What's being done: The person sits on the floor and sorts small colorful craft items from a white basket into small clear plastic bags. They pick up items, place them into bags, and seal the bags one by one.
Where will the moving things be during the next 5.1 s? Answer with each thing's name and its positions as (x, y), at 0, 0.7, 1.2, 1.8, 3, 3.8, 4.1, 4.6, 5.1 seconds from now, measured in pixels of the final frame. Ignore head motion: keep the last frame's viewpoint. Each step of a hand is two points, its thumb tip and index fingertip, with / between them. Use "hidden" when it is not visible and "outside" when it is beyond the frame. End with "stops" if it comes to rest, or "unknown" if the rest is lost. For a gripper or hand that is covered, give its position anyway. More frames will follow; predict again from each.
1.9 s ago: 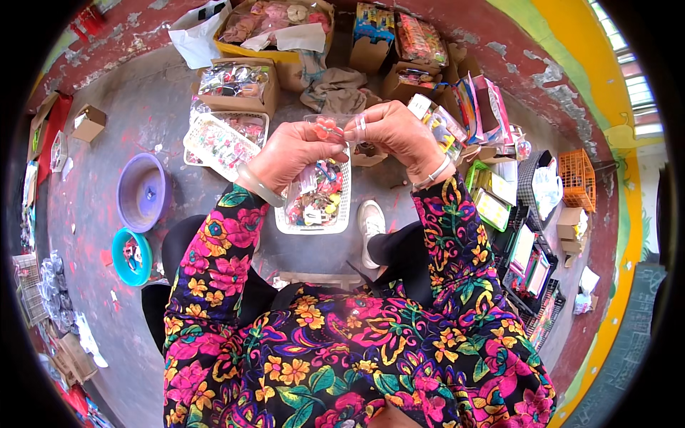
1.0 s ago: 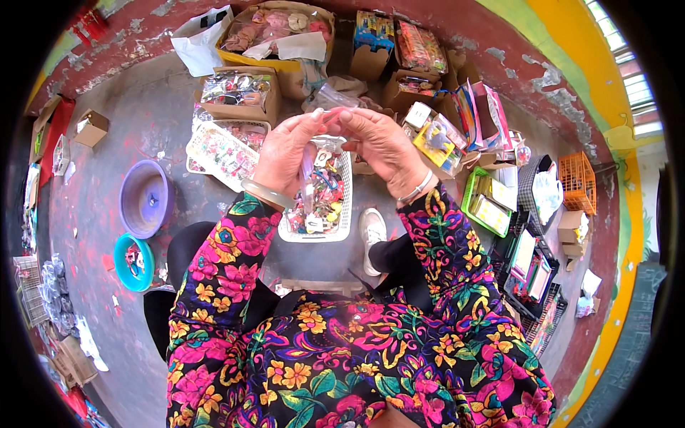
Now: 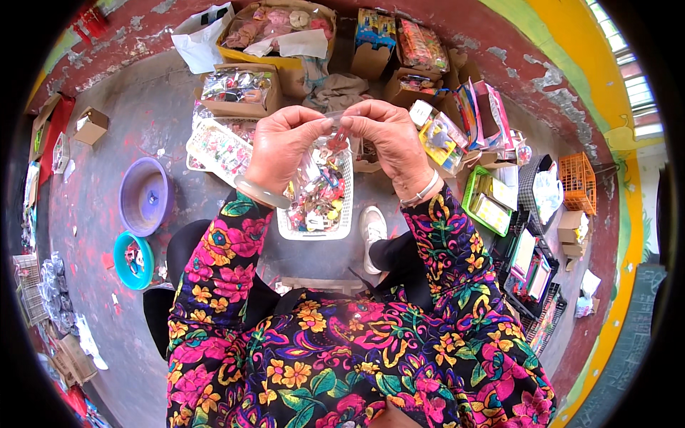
small clear zip bag: (336, 133) (336, 141) (337, 148) (335, 134) hidden hidden hidden hidden hidden
stack of clear zip bags: (309, 168) (306, 177) (304, 180) (299, 173) (270, 152) (272, 149) (283, 135) (311, 121) (307, 119)
left hand: (324, 124)/(326, 120) (328, 126)/(333, 122) (331, 134)/(333, 132) (321, 119)/(326, 119) (261, 151)/(264, 152) (257, 139)/(268, 136) (255, 124)/(273, 122) (301, 114)/(314, 104) (304, 114)/(310, 104)
right hand: (348, 121)/(346, 117) (345, 123)/(342, 123) (344, 129)/(343, 130) (353, 113)/(348, 115) (359, 118)/(349, 118) (328, 162)/(326, 154) (313, 160)/(316, 149) (337, 131)/(338, 129) (329, 140)/(330, 140)

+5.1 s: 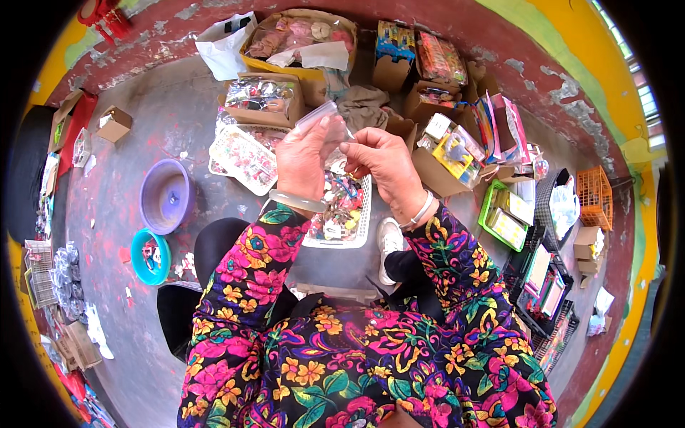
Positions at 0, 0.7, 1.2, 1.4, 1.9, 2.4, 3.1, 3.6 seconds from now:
stack of clear zip bags: (325, 126) (342, 135) (342, 137) (347, 136) (343, 130) (332, 152) (334, 166) (334, 184)
small clear zip bag: hidden hidden hidden (369, 155) (368, 125) (371, 120) (354, 148) (359, 170)
left hand: (322, 121)/(329, 112) (317, 115)/(344, 113) (338, 126)/(349, 116) (344, 129)/(358, 118) (346, 132)/(354, 121) (324, 118)/(339, 129) (340, 132)/(346, 134) (351, 155)/(352, 155)
right hand: (346, 147)/(347, 147) (361, 134)/(355, 136) (372, 141)/(350, 132) (368, 143)/(362, 132) (372, 134)/(373, 134) (392, 114)/(389, 115) (366, 136)/(364, 136) (367, 161)/(363, 164)

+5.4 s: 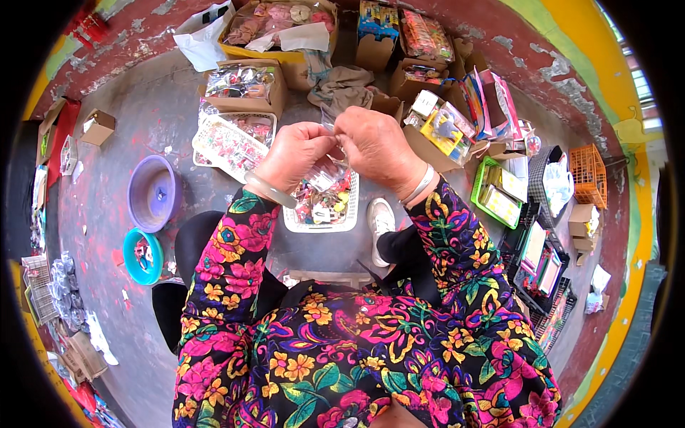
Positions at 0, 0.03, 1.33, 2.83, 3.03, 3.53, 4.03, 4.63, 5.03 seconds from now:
stack of clear zip bags: (321, 177) (321, 177) (318, 175) hidden hidden hidden (262, 143) stops
small clear zip bag: (331, 123) (330, 123) (317, 118) (253, 91) (256, 89) (268, 89) (277, 90) stops
left hand: (332, 135)/(339, 141) (332, 135)/(340, 141) (323, 125)/(314, 113) (247, 97)/(245, 109) (248, 95)/(245, 106) (256, 91)/(256, 100) (263, 92)/(258, 101) (266, 89)/(264, 96) (264, 93)/(262, 96)
right hand: (344, 135)/(344, 134) (344, 135)/(346, 135) (336, 133)/(341, 132) (341, 145)/(337, 145) (336, 165)/(332, 163) (332, 173)/(329, 169) (334, 184)/(331, 185) (330, 193)/(332, 185) (328, 170)/(329, 170)

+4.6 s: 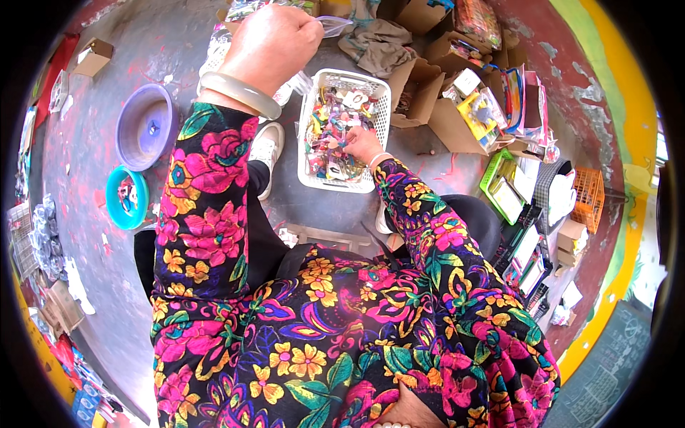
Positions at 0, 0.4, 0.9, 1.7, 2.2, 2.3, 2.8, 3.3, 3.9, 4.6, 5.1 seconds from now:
stack of clear zip bags: (301, 83) (303, 87) (311, 87) (308, 74) (316, 102) (321, 109) hidden hidden hidden (346, 134) (338, 138)
small clear zip bag: (333, 26) (335, 28) (343, 28) (337, 27) (358, 69) (368, 77) (374, 85) (377, 85) (378, 95) (389, 103) (404, 113)
small silvery trinket: hidden hidden hidden (380, 73) (403, 67) (399, 66) (385, 89) (383, 91) (382, 93) (392, 102) (400, 109)
left hand: (323, 23)/(313, 30) (319, 27)/(311, 30) (327, 28)/(318, 39) (320, 24)/(315, 44) (345, 61)/(331, 79) (354, 70)/(340, 87) (361, 82)/(348, 95) (368, 95)/(359, 98) (369, 97)/(358, 100) (390, 94)/(380, 97) (387, 125)/(379, 114)
right hand: (345, 150)/(348, 142) (347, 126)/(348, 125) (344, 124)/(347, 118) (393, 74)/(388, 76) (421, 66)/(404, 61) (421, 69)/(400, 62) (409, 89)/(397, 81) (396, 98)/(394, 90) (394, 94)/(392, 88) (396, 100)/(391, 97) (406, 105)/(401, 105)

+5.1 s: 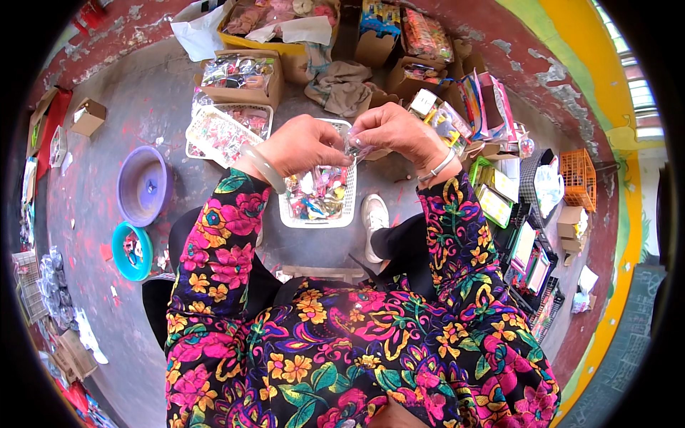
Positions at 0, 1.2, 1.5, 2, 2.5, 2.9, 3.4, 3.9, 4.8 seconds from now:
stack of clear zip bags: (305, 181) (309, 158) (308, 156) (304, 160) (309, 174) (304, 162) (312, 172) (319, 162) (324, 166)
small clear zip bag: (356, 148) (350, 125) (350, 125) (352, 124) (353, 140) (351, 130) (356, 140) (355, 106) (361, 123)
small silvery trinket: (352, 144) (351, 127) (351, 128) (352, 127) (353, 145) (351, 132) (355, 140) (359, 110) (361, 124)
left hand: (343, 161)/(337, 153) (336, 114)/(338, 113) (335, 111)/(337, 113) (337, 112)/(341, 113) (342, 127)/(342, 130) (334, 115)/(338, 118) (342, 125)/(343, 131) (346, 121)/(347, 129) (346, 121)/(343, 135)
right hand: (355, 140)/(353, 141) (363, 107)/(358, 105) (367, 107)/(363, 102) (365, 105)/(362, 102) (355, 123)/(352, 122) (365, 106)/(358, 105) (359, 116)/(358, 122) (380, 89)/(375, 87) (370, 92)/(364, 93)

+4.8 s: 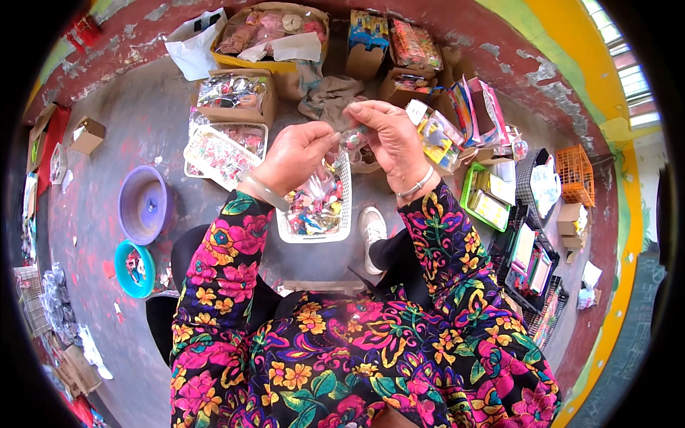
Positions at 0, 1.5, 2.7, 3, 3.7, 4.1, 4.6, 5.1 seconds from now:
stack of clear zip bags: (318, 182) hidden hidden hidden hidden hidden (200, 169) (201, 148)
small clear zip bag: (351, 139) (341, 147) (356, 167) (352, 159) (315, 141) (176, 129) hidden hidden
small silvery trinket: (351, 140) hidden (356, 168) (353, 160) (316, 145) (176, 129) hidden hidden
left hand: (337, 137)/(335, 151) (325, 144)/(327, 145) (343, 158)/(343, 160) (338, 148)/(341, 149) (304, 136)/(304, 133) (168, 139)/(170, 138) (194, 165)/(197, 165) (191, 146)/(202, 141)
right hand: (359, 108)/(352, 109) (343, 149)/(345, 139) (355, 143)/(357, 147) (353, 131)/(354, 136) (344, 118)/(338, 113) (343, 128)/(335, 128) (334, 144)/(327, 147) (331, 146)/(323, 149)

